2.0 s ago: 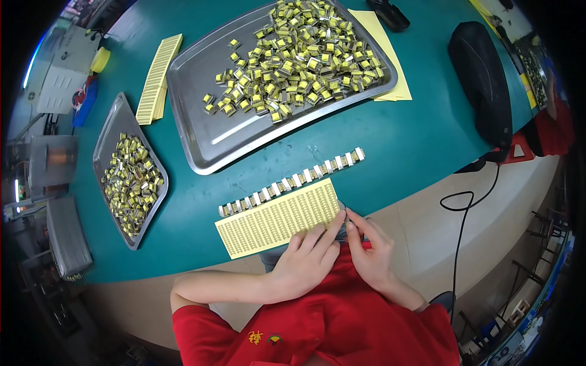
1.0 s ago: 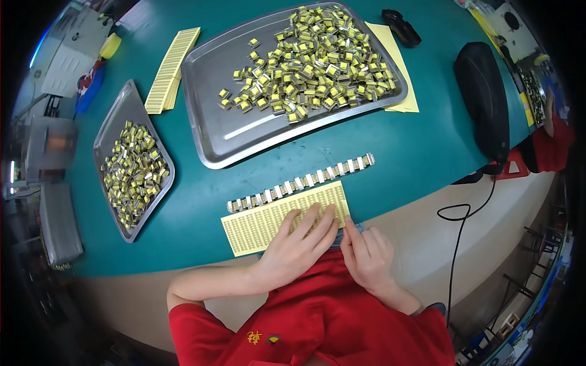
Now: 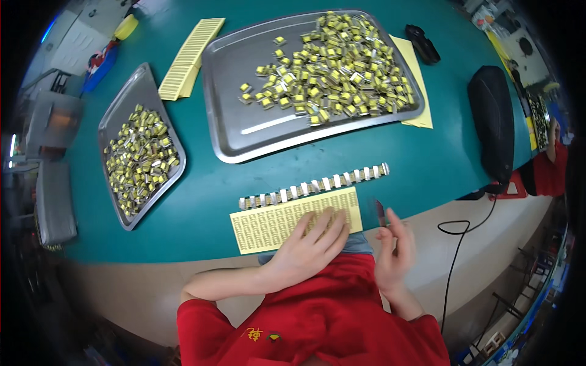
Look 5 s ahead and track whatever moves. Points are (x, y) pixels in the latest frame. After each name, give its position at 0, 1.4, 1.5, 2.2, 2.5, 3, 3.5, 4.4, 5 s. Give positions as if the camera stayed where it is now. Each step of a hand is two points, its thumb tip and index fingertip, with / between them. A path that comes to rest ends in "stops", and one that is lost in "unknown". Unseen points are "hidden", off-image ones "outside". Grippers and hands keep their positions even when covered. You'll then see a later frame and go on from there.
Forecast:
small metal blade: (380, 211) (274, 201) (274, 201) (275, 202) (273, 202) (275, 202) (274, 201) (279, 202) (279, 202)
left hand: (327, 246)/(342, 224) (263, 220)/(253, 203) (263, 220)/(253, 203) (261, 219)/(253, 203) (263, 221)/(252, 204) (258, 231)/(254, 208) (256, 226)/(255, 208) (261, 238)/(262, 214) (262, 237)/(261, 214)
right hand: (379, 228)/(385, 210) (288, 200)/(280, 194) (288, 200)/(280, 195) (291, 201)/(281, 195) (288, 201)/(279, 195) (291, 201)/(282, 196) (288, 198)/(280, 194) (294, 199)/(286, 196) (295, 200)/(287, 196)

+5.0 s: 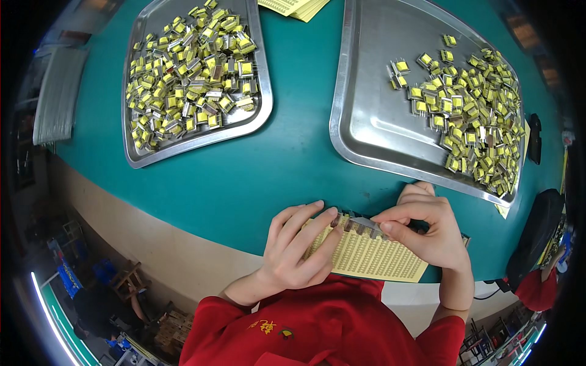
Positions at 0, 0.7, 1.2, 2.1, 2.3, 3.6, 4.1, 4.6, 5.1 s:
small metal blade: (365, 222) (365, 221) (363, 219) (376, 225) (375, 227) (373, 227) (373, 227) (375, 223) (383, 226)
left hand: (321, 248)/(337, 226) (324, 243)/(343, 224) (323, 238)/(340, 222) (316, 259)/(343, 235) (309, 259)/(335, 235) (322, 252)/(334, 240) (318, 255)/(330, 240) (315, 255)/(328, 242) (324, 248)/(326, 245)
right hand: (383, 230)/(379, 222) (384, 225)/(378, 220) (380, 222)/(377, 218) (392, 228)/(389, 224) (393, 230)/(389, 226) (390, 234)/(389, 226) (390, 234)/(389, 226) (393, 229)/(390, 225) (401, 228)/(397, 225)

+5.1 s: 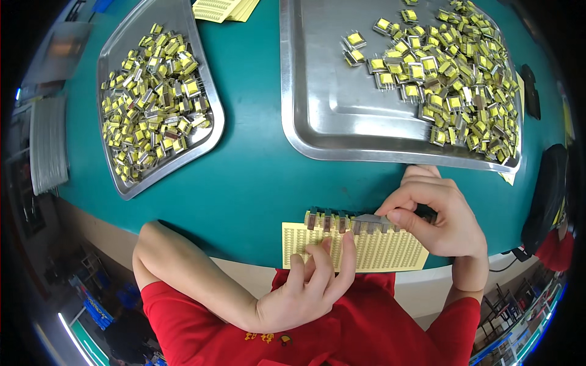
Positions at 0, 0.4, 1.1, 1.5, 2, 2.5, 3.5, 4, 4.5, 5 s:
left hand: (314, 248)/(315, 245) (311, 249)/(318, 240) (313, 247)/(311, 245) (308, 248)/(316, 241) (308, 247)/(315, 242) (312, 248)/(318, 242) (310, 248)/(315, 242) (327, 263)/(328, 248) (330, 263)/(359, 242) (327, 256)/(359, 232)

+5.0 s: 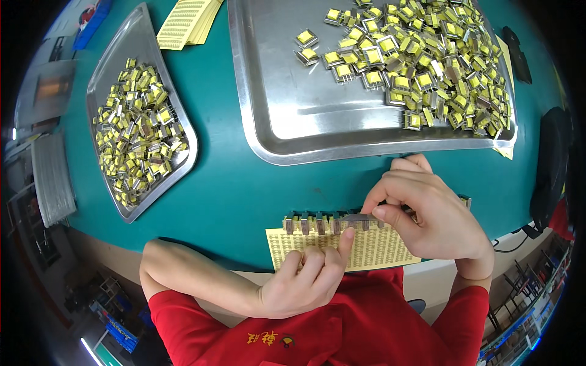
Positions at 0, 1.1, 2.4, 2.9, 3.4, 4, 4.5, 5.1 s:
small metal blade: (356, 218) (368, 213) (366, 216) (368, 204) (381, 205) (376, 218) stops
left hand: (318, 257)/(346, 231) (326, 258)/(361, 243) (330, 259)/(342, 242) (328, 259)/(345, 237) (320, 259)/(347, 237) (327, 255)/(344, 234) (329, 255)/(344, 234) (329, 253)/(335, 240)
right hand: (381, 211)/(376, 214) (390, 207)/(384, 209) (388, 209)/(382, 210) (390, 199)/(385, 196) (405, 200)/(405, 194) (395, 218)/(393, 214) stops

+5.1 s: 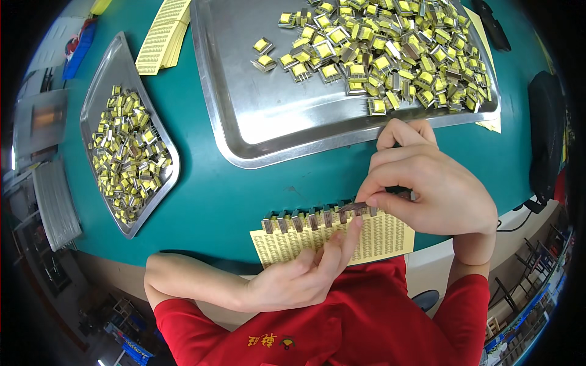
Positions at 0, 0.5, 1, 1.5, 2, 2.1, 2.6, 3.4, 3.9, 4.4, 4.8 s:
small metal blade: (354, 207) (354, 205) (359, 193) (363, 208) (362, 206) (362, 206) (362, 202) (390, 193) (387, 194) stops
left hand: (316, 250)/(321, 238) (323, 252)/(320, 248) (320, 250)/(321, 242) (320, 245)/(337, 230) (324, 244)/(328, 237) (325, 243)/(324, 239) (326, 246)/(314, 254) (317, 248)/(316, 244) (343, 255)/(347, 227) (339, 246)/(353, 212) (340, 246)/(354, 214)
right hand: (372, 207)/(373, 202) (374, 204)/(374, 201) (382, 189)/(378, 188) (385, 200)/(380, 201) (385, 197)/(380, 198) (385, 197)/(380, 198) (385, 195)/(380, 196) (416, 181)/(410, 182) (412, 186)/(405, 191) stops

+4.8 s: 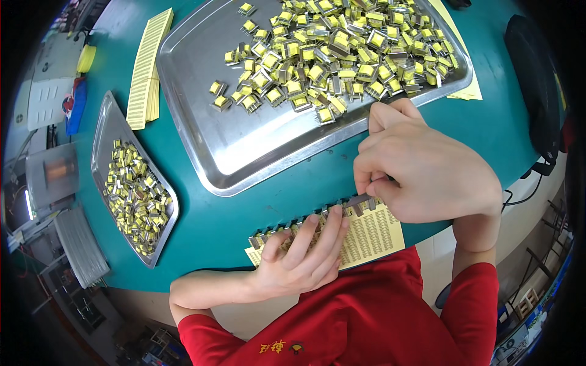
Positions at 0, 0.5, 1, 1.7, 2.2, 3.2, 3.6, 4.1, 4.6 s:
small metal blade: (358, 199) (359, 200) (360, 205) (370, 196) (369, 196) (368, 196) (367, 196) (352, 171) (404, 209)
left hand: (332, 252)/(337, 219) (330, 255)/(337, 220) (333, 253)/(341, 219) (331, 251)/(341, 218) (333, 250)/(344, 231) (334, 252)/(345, 232) (336, 250)/(340, 230) (333, 245)/(343, 225) (333, 253)/(352, 238)
right hand: (384, 183)/(378, 190) (384, 184)/(377, 189) (380, 188)/(378, 193) (396, 179)/(389, 185) (394, 179)/(387, 183) (393, 179)/(387, 184) (394, 179)/(388, 183) (375, 162)/(374, 164) (412, 224)/(416, 219)

